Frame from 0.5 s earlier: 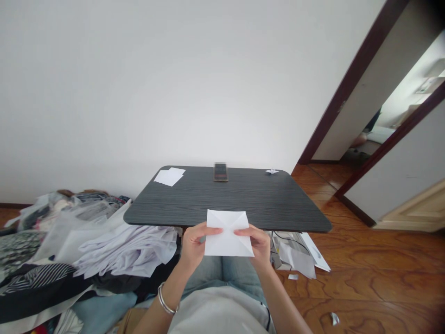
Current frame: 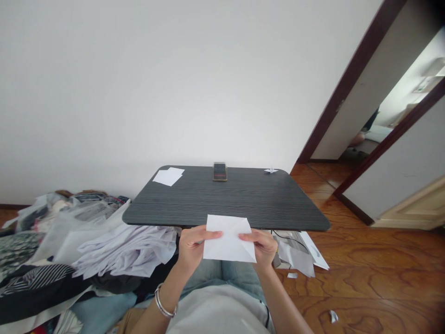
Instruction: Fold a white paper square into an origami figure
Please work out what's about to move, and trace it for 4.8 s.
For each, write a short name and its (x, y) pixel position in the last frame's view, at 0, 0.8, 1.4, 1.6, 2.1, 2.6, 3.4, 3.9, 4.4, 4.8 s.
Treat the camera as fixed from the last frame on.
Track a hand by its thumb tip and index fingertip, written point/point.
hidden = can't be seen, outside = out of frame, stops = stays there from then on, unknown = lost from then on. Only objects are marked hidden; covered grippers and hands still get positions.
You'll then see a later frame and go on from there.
white creased paper square: (229, 238) (229, 236) (230, 229) (229, 229) (228, 223) (226, 223) (226, 223) (225, 224) stops
left hand: (219, 240)/(222, 236) (227, 246)/(229, 235) (220, 241)/(223, 238) (221, 241)/(219, 241) (221, 227)/(212, 233) (223, 227)/(210, 218) (224, 227)/(205, 207) (221, 223)/(214, 221) (223, 222)/(218, 216) (224, 222)/(219, 217)
right hand: (240, 237)/(236, 240) (234, 242)/(231, 239) (236, 237)/(233, 238) (237, 237)/(234, 239) (240, 226)/(241, 234) (239, 223)/(244, 230) (239, 223)/(240, 226) (239, 223)/(238, 225) (237, 222)/(234, 223) (237, 221)/(233, 224)

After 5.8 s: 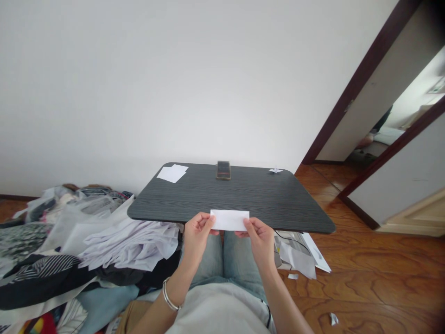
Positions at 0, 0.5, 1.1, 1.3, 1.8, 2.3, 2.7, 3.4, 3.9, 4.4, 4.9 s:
white creased paper square: (229, 220) (227, 222) (226, 214) stops
left hand: (218, 217)/(216, 220) (225, 217)/(223, 217) (220, 212)/(215, 203) (219, 211)/(214, 202) (218, 212)/(214, 202) (215, 210)/(219, 200) (221, 217)/(227, 216) (225, 224)/(229, 217) (223, 226)/(228, 218) (219, 226)/(223, 217) (214, 228)/(219, 217)
right hand: (244, 218)/(240, 224) (242, 219)/(238, 226) (238, 213)/(240, 221) (238, 212)/(241, 221) (238, 212)/(241, 221) (236, 210)/(238, 216) (237, 210)/(238, 215) (236, 212)/(233, 213) (234, 223)/(228, 217) (229, 227)/(226, 217) (239, 225)/(236, 216)

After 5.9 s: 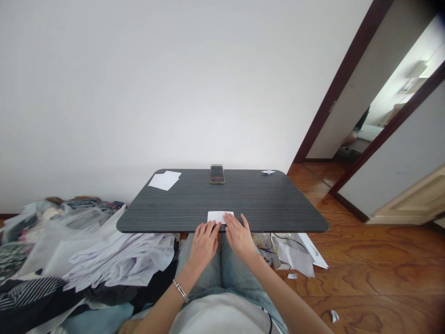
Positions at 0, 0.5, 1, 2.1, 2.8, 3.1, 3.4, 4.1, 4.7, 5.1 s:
white creased paper square: (220, 217) (221, 218) (221, 223) (228, 224) (226, 230) (225, 231) (225, 231) (222, 231) (217, 226) (225, 230)
left hand: (215, 237)/(221, 223) (214, 237)/(220, 223) (211, 235)/(214, 230) (211, 228)/(217, 218) (221, 230)/(220, 236) (220, 230)/(219, 237) (220, 231)/(220, 236) (222, 239)/(219, 235) (219, 234)/(214, 230) (224, 240)/(218, 230)
right hand: (228, 228)/(222, 219) (231, 231)/(228, 220) (234, 234)/(230, 225) (238, 227)/(231, 236) (227, 236)/(229, 246) (225, 240)/(228, 247) (224, 240)/(226, 247) (226, 241)/(230, 247) (237, 235)/(239, 238) (229, 237)/(234, 248)

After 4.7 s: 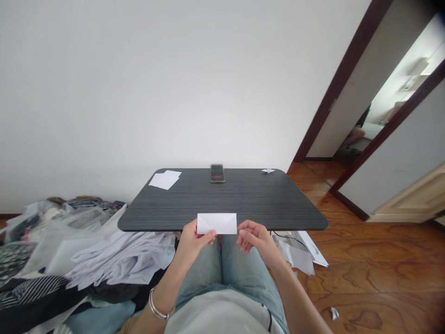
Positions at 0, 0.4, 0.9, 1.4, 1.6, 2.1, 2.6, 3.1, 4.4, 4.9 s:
white creased paper square: (217, 224) (224, 228) (229, 225) (224, 229) (222, 229) (217, 227) (216, 226) (221, 228) (221, 225) (218, 234)
left hand: (218, 231)/(214, 228) (223, 237)/(218, 228) (210, 228)/(208, 225) (220, 235)/(220, 240) (222, 240)/(222, 241) (220, 237)/(220, 235) (219, 235)/(218, 237) (222, 239)/(222, 242) (215, 231)/(213, 234) (215, 232)/(215, 230)
right hand: (237, 233)/(238, 235) (229, 234)/(233, 245) (234, 232)/(238, 241) (221, 239)/(227, 247) (221, 240)/(225, 245) (232, 237)/(238, 240) (227, 236)/(233, 242) (221, 238)/(227, 246) (237, 226)/(238, 232) (233, 229)/(235, 238)

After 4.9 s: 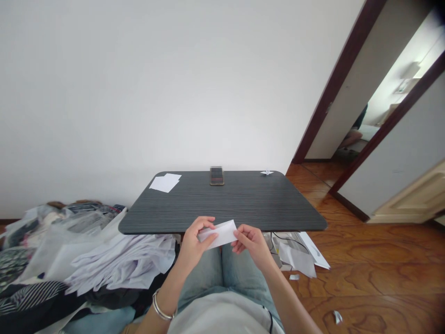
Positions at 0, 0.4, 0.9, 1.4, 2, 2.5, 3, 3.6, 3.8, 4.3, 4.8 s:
white creased paper square: (218, 235) (222, 236) (224, 240) (224, 236) (225, 233) (222, 234) (226, 241) (227, 232) (226, 235) (225, 241) (228, 247)
left hand: (216, 233)/(215, 230) (215, 235)/(216, 240) (216, 242)/(219, 250) (206, 231)/(207, 239) (216, 242)/(223, 237) (217, 245)/(220, 241) (216, 246)/(223, 241) (219, 242)/(217, 245) (218, 239)/(214, 247) (224, 248)/(226, 244) (223, 254)/(225, 250)
right hand: (233, 230)/(236, 239) (236, 233)/(226, 232) (231, 238)/(231, 243) (237, 235)/(241, 243) (237, 235)/(240, 245) (239, 242)/(234, 224) (234, 247)/(232, 247) (238, 239)/(233, 240) (236, 238)/(231, 239) (231, 249)/(230, 247) (235, 250)/(233, 253)

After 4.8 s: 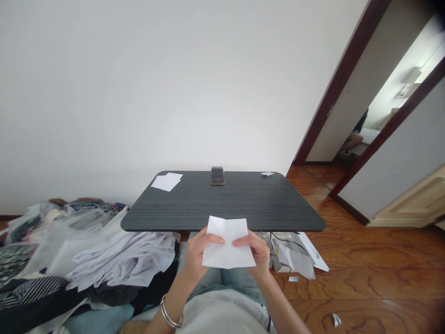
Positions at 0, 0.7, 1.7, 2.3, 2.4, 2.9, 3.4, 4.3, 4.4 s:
white creased paper square: (228, 242) (233, 250) (236, 254) (231, 232) (231, 227) (227, 219) stops
left hand: (223, 249)/(225, 245) (225, 259)/(226, 259) (228, 260)/(223, 262) (225, 241)/(218, 249) (224, 237)/(217, 246) (222, 225)/(219, 226) (221, 225)/(214, 229) (221, 226)/(221, 227) (221, 225)/(220, 226)
right hand: (235, 245)/(233, 249) (243, 256)/(240, 259) (244, 255)/(245, 262) (237, 242)/(240, 247) (237, 238)/(239, 243) (236, 224)/(234, 227) (238, 225)/(240, 227) (236, 226)/(236, 227) (235, 225)/(236, 226)

